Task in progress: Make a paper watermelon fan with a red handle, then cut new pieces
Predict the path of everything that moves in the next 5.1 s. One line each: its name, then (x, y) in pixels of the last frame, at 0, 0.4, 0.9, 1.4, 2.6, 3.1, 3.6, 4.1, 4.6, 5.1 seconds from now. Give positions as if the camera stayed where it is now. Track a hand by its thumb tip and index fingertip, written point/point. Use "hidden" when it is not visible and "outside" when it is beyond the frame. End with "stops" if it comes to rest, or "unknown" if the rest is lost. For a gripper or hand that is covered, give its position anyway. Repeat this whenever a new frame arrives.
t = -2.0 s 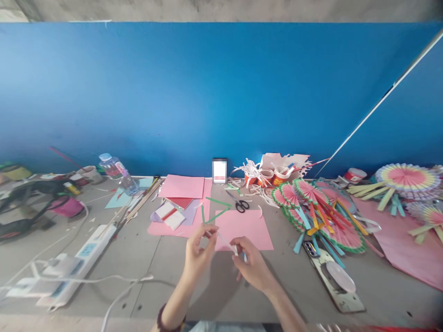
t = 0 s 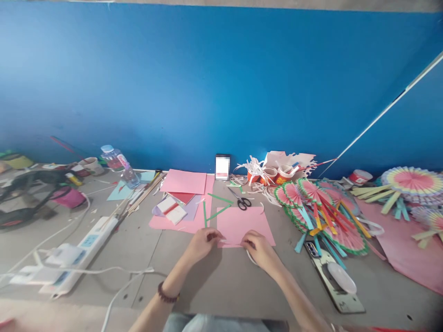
white double-sided tape roll: (253, 255) hidden hidden hidden hidden hidden hidden (262, 252) stops
left hand: (217, 239)/(223, 239) (221, 240)/(224, 240) (219, 244)/(224, 243) (221, 239)/(222, 244) (216, 243)/(222, 243) (218, 241)/(218, 240) (224, 260)/(233, 255) (231, 267)/(234, 251) stops

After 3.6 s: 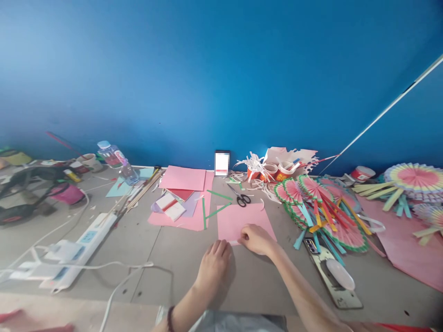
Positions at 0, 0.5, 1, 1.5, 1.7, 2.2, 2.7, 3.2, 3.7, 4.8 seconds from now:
left hand: (223, 257)/(231, 251) (229, 263)/(233, 248) (229, 262)/(232, 244) (229, 262)/(231, 245) (235, 261)/(234, 241) (235, 260)/(235, 239) (234, 256)/(234, 241) (235, 262)/(241, 245) stops
right hand: (241, 239)/(243, 243) (241, 239)/(245, 243) (241, 239)/(244, 244) (243, 240)/(246, 246) (243, 240)/(244, 244) (243, 239)/(245, 245) (242, 240)/(245, 242) (242, 241)/(247, 245) (253, 242)/(253, 246) (255, 243)/(252, 244)

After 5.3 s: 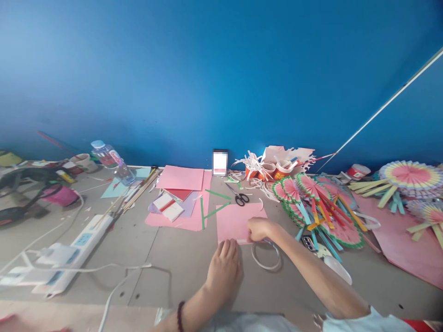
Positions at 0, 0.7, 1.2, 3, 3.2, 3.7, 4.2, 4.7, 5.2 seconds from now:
white double-sided tape roll: (266, 255) (270, 260) (274, 260) (270, 266) (273, 266) (264, 266) (268, 263) (275, 259) (281, 254)
left hand: (235, 260)/(238, 243) (248, 262)/(248, 243) (248, 261)/(247, 241) (250, 263)/(248, 241) (250, 264)/(248, 243) (244, 261)/(243, 244) (247, 262)/(247, 244) stops
right hand: (254, 242)/(253, 241) (258, 247)/(259, 244) (258, 243)/(260, 247) (258, 247)/(259, 244) (262, 251)/(261, 248) (256, 247)/(257, 249) (250, 241)/(256, 249) (263, 251)/(262, 250) (264, 246)/(264, 253)

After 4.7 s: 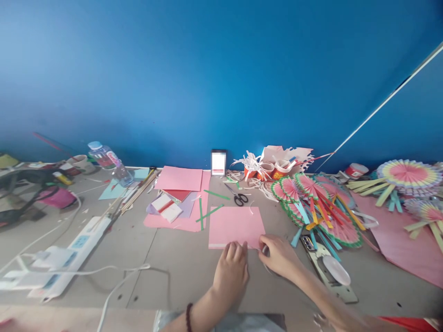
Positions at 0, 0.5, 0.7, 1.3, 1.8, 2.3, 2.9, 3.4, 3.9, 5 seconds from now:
white double-sided tape roll: (275, 259) (280, 254) (278, 247) (278, 251) (277, 252) (286, 254) (284, 262) (270, 263) (270, 263) (261, 248)
left hand: (245, 263)/(247, 243) (245, 263)/(247, 242) (246, 263)/(247, 243) (247, 263)/(246, 243) (247, 262)/(250, 246) (255, 266)/(255, 247) (255, 264)/(254, 245) (254, 265)/(255, 245) (253, 263)/(255, 243) (247, 239)/(255, 233)
right hand: (262, 252)/(261, 251) (264, 246)/(263, 253) (265, 244)/(264, 249) (264, 245)/(262, 248) (261, 245)/(260, 246) (272, 251)/(268, 248) (272, 244)/(274, 250) (273, 246)/(276, 252) (274, 245)/(277, 252) (255, 247)/(260, 242)

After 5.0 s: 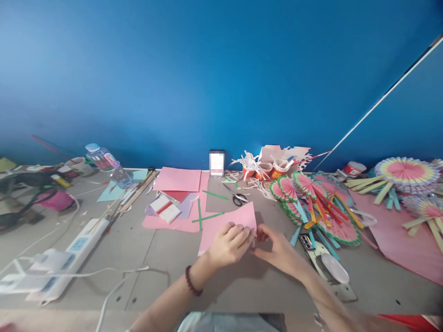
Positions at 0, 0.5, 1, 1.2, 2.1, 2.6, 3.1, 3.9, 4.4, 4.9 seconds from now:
pink paper sheet: (227, 225) (229, 219) (220, 226) (220, 224) (243, 203) (235, 212) (242, 215) (238, 206) (237, 205) (234, 202)
white double-sided tape roll: (260, 247) (266, 255) (243, 246) (245, 242) (245, 229) (268, 255) (252, 265) (236, 229) (234, 231) (233, 232)
black-handled scissors: (237, 198) (237, 198) (237, 198) (237, 198) hidden hidden hidden (255, 182) (257, 181) (283, 217)
left hand: (245, 239)/(253, 233) (241, 236)/(251, 230) (233, 228)/(241, 224) (232, 228)/(240, 224) (239, 223)/(247, 217) (241, 239)/(247, 235) (243, 243)/(250, 238) (231, 224)/(239, 219) (227, 218)/(235, 214) (223, 219)/(232, 216)
right hand: (253, 247)/(258, 242) (257, 236)/(253, 240) (245, 233)/(243, 228) (241, 234)/(240, 234) (247, 225)/(248, 231) (259, 225)/(261, 238) (244, 195)/(242, 196) (258, 182)/(256, 179) (269, 184)/(269, 186) (295, 214)/(290, 212)

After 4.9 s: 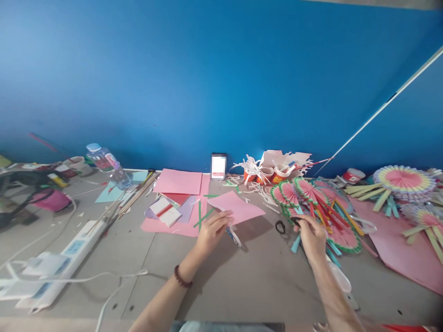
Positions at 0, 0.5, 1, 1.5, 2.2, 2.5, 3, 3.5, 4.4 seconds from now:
pink paper sheet: (236, 207) (235, 207) (236, 206) (238, 209) (246, 214) (247, 214) (247, 216) (248, 210) (246, 218)
white double-sided tape roll: (235, 237) (234, 237) (235, 236) (235, 238) (237, 241) (238, 242) (238, 243) (239, 244) (238, 249)
black-handled scissors: (285, 222) (283, 248) (281, 247) (283, 255) (275, 237) stops
left hand: (225, 223)/(234, 220) (226, 224)/(234, 219) (225, 223)/(233, 214) (227, 223)/(231, 224) (230, 228)/(235, 229) (231, 230)/(236, 231) (232, 231)/(238, 232) stops
right hand: (297, 220)/(292, 217) (292, 244)/(289, 239) (285, 252)/(286, 247) (283, 260)/(285, 257) (281, 244)/(282, 237) (277, 242)/(278, 236) (274, 240)/(276, 235) (277, 241)/(277, 238) (273, 242)/(276, 240)

